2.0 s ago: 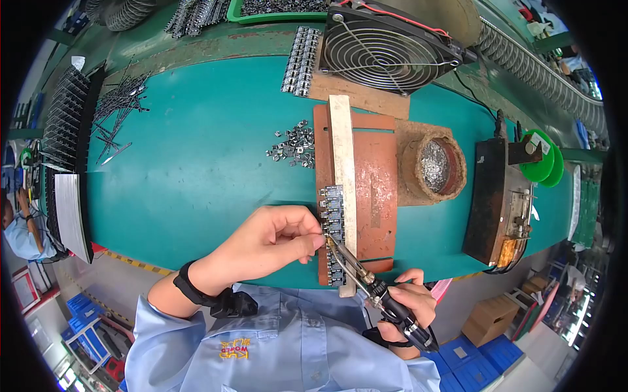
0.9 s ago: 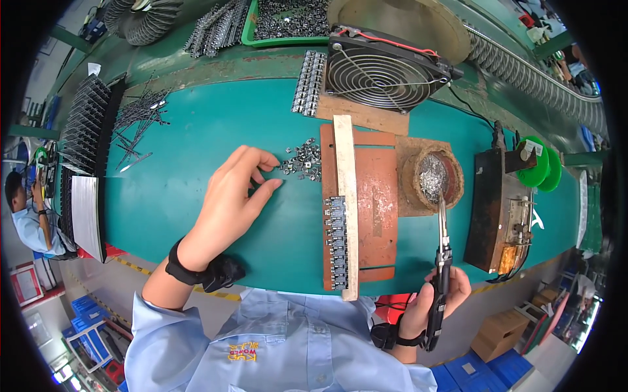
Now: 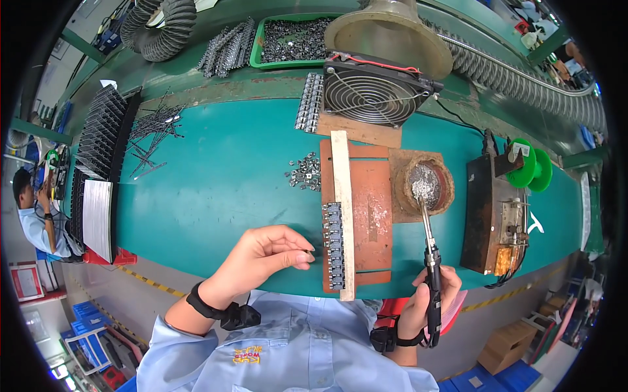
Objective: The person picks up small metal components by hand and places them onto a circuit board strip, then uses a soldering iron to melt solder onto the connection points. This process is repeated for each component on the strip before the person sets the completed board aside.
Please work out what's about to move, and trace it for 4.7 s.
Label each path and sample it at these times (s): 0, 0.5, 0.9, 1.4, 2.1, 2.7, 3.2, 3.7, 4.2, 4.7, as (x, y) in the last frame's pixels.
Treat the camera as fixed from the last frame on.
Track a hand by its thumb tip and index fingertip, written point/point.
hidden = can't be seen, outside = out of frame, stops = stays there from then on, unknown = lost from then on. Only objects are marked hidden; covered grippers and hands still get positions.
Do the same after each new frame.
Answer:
black-handled soldering iron: (433, 263) (418, 261) (417, 264) (417, 263) (418, 262) (418, 267) (414, 297) (388, 307) (387, 307) (374, 264)
small metal component: (310, 253) (323, 257) (325, 253) (327, 252) (323, 247) (325, 253) (327, 252) (327, 253) (327, 253) (323, 298)
left hand: (304, 255)/(308, 249) (315, 255)/(316, 253) (323, 253)/(321, 233) (323, 256)/(318, 229) (318, 250)/(315, 229) (319, 252)/(319, 236) (324, 251)/(321, 238) (323, 252)/(320, 239) (324, 253)/(322, 239) (312, 293)/(313, 291)
right hand: (423, 285)/(441, 267) (402, 282)/(427, 263) (401, 284)/(426, 265) (401, 283)/(427, 264) (404, 284)/(429, 263) (410, 293)/(431, 268) (401, 331)/(434, 308) (375, 341)/(410, 317) (374, 342)/(411, 316) (341, 306)/(360, 296)

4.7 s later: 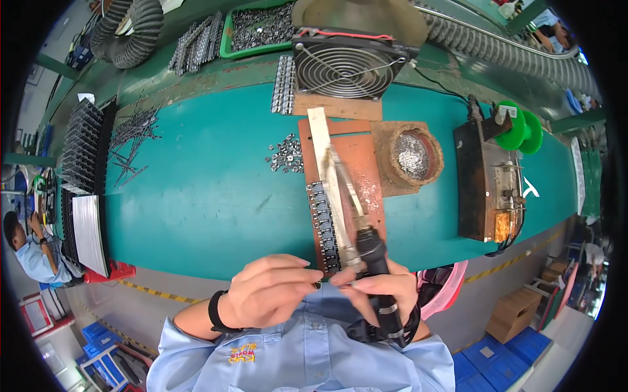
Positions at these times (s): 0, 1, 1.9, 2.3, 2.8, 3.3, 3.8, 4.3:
black-handled soldering iron: (369, 243) (400, 244) (391, 283) (391, 283) (391, 284) (392, 284) (392, 284) (370, 245)
small metal component: (319, 284) (308, 242) (318, 237) (317, 237) (316, 237) stops
left hand: (308, 280)/(308, 278) (301, 246)/(292, 228) (313, 237)/(311, 224) (311, 236)/(309, 224) (311, 236)/(308, 223) (311, 235)/(308, 222) (311, 237)/(306, 222) (309, 236)/(303, 222)
right hand: (340, 290)/(357, 278) (360, 296)/(389, 272) (387, 323)/(406, 289) (384, 318)/(404, 290) (385, 319)/(403, 290) (387, 318)/(403, 290) (386, 319)/(404, 289) (347, 285)/(366, 266)

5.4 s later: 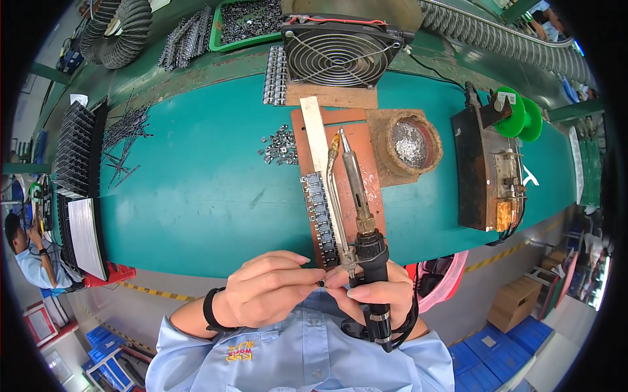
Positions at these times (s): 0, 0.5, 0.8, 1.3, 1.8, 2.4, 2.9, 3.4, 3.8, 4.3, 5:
black-handled soldering iron: (370, 245) (373, 244) (388, 227) (384, 225) (366, 225) (363, 226) (361, 227) (361, 226) (392, 254) (372, 281) (371, 277)
small metal component: (321, 283) (323, 280) (306, 240) (312, 232) (314, 231) stops
left hand: (309, 279)/(303, 287) (312, 278)/(300, 288) (302, 251)/(291, 245) (303, 231)/(297, 219) (306, 231)/(301, 218) stops
right hand: (329, 300)/(342, 287) (329, 300)/(340, 288) (347, 275)/(368, 260) (354, 261)/(370, 248) (340, 254)/(347, 245) (343, 252)/(350, 249) (344, 251)/(349, 250) (344, 251)/(349, 248) (369, 298)/(394, 266) (369, 311)/(381, 281) (371, 313)/(383, 279)

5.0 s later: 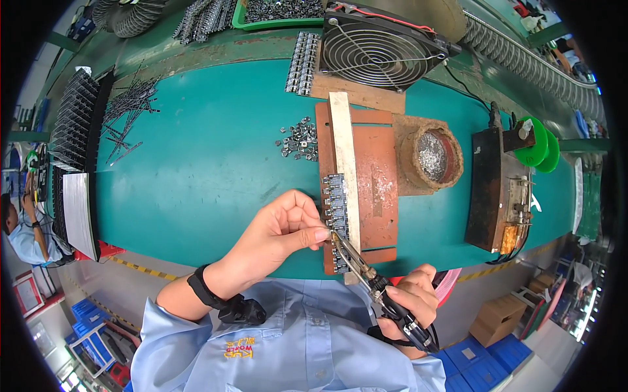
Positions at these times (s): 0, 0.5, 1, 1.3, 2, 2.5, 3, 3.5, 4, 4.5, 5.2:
black-handled soldering iron: (379, 286) (379, 289) (436, 248) (437, 231) (427, 243) (430, 243) (419, 247) (439, 244) (453, 244) (444, 256) (424, 239)
small metal component: hidden hidden hidden hidden hidden hidden hidden hidden hidden (297, 194) (314, 241)
left hand: (323, 232)/(316, 220) (324, 232)/(315, 221) (323, 231)/(315, 220) (293, 200)/(290, 186) (253, 136)/(252, 133) (249, 125)/(246, 120) (267, 151)/(264, 147) (275, 146)/(272, 144) (277, 131)/(277, 124) (295, 202)/(298, 191) (307, 241)/(311, 235)
right hand: (375, 322)/(390, 289) (375, 320)/(388, 292) (415, 263)/(444, 238) (417, 248)/(444, 223) (412, 245)/(442, 229) (415, 243)/(444, 227) (407, 245)/(431, 229) (425, 240)/(447, 219) (442, 255)/(464, 234) (435, 259)/(454, 237) (406, 273)/(434, 235)

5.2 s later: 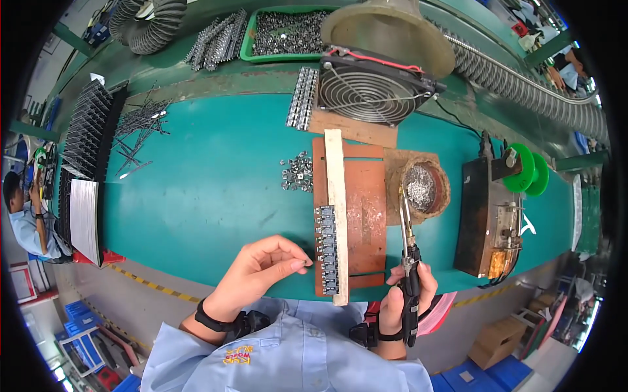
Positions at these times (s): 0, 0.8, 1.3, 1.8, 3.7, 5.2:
black-handled soldering iron: (411, 263) (410, 262) (410, 263) (409, 262) (368, 316) (412, 260)
small metal component: (307, 263) (318, 266) (320, 265) (321, 264) (323, 262) hidden
left hand: (300, 262)/(304, 257) (310, 271)/(312, 266) (314, 267)/(312, 243) (317, 266)/(315, 244) (318, 263)/(315, 246) (276, 207)/(272, 196)
right hand: (392, 294)/(421, 259) (391, 285)/(420, 254) (389, 288)/(420, 256) (386, 291)/(420, 257) (362, 343)/(377, 319) (394, 274)/(418, 257)

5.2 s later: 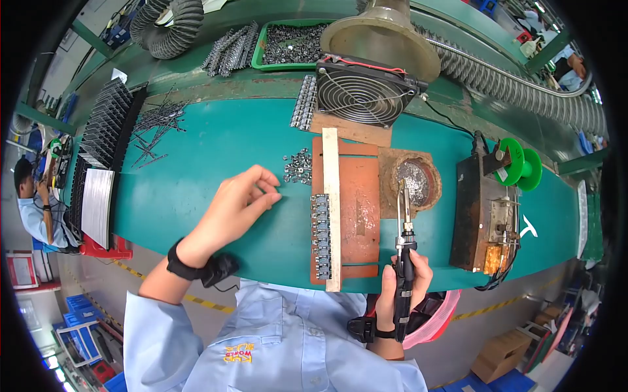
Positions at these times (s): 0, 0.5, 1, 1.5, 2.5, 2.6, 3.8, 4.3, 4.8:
black-handled soldering iron: (405, 255) (403, 254) (404, 255) (407, 253) (404, 254) (404, 255) (361, 311) (362, 313) (389, 300)
small metal component: hidden (285, 173) (299, 230) (317, 260) stops
left hand: (278, 200)/(275, 191) (278, 178)/(278, 170) (287, 232)/(289, 223) (306, 263)/(308, 257) (312, 260)/(311, 249) stops
right hand: (387, 269)/(411, 252) (386, 268)/(408, 253) (387, 267)/(410, 252) (389, 265)/(411, 250) (386, 267)/(409, 252) (387, 268)/(410, 253) (356, 340)/(372, 310) (357, 343)/(373, 312) (373, 331)/(396, 295)

